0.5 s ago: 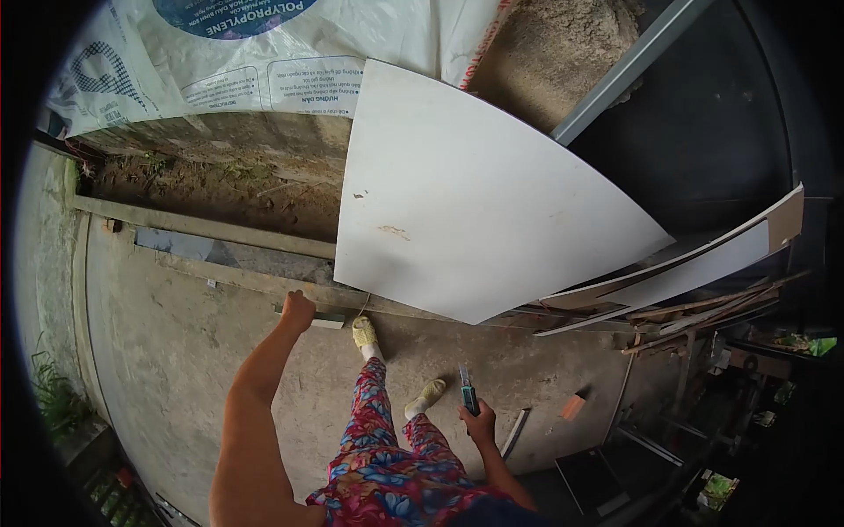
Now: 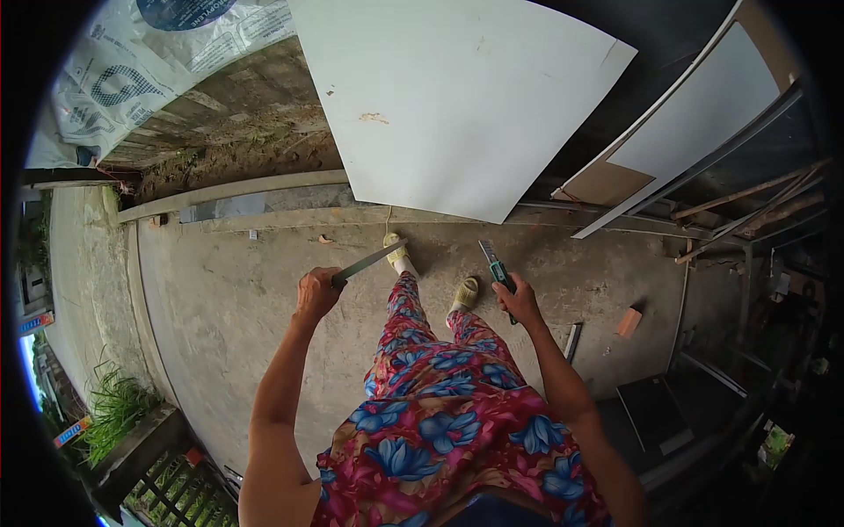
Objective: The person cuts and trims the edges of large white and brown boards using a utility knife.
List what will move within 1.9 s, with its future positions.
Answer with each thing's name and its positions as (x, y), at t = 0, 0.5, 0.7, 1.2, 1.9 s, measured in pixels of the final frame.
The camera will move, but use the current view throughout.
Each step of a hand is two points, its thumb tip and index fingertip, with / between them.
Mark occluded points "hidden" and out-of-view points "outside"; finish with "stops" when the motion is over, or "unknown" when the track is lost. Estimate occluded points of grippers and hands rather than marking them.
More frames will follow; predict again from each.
green and black utility knife: (500, 275) (523, 337) (547, 326) (549, 283) (597, 288)
small board piece with pale green edge: (365, 262) (493, 318) (533, 338) (560, 357) (547, 325)
left hand: (344, 284)/(341, 275) (446, 352)/(449, 340) (478, 383)/(484, 366) (522, 394)/(500, 378) (531, 336)/(520, 321)
right hand: (495, 284)/(499, 285) (539, 335)/(519, 340) (559, 324)/(537, 330) (548, 285)/(545, 288) (576, 321)/(578, 292)

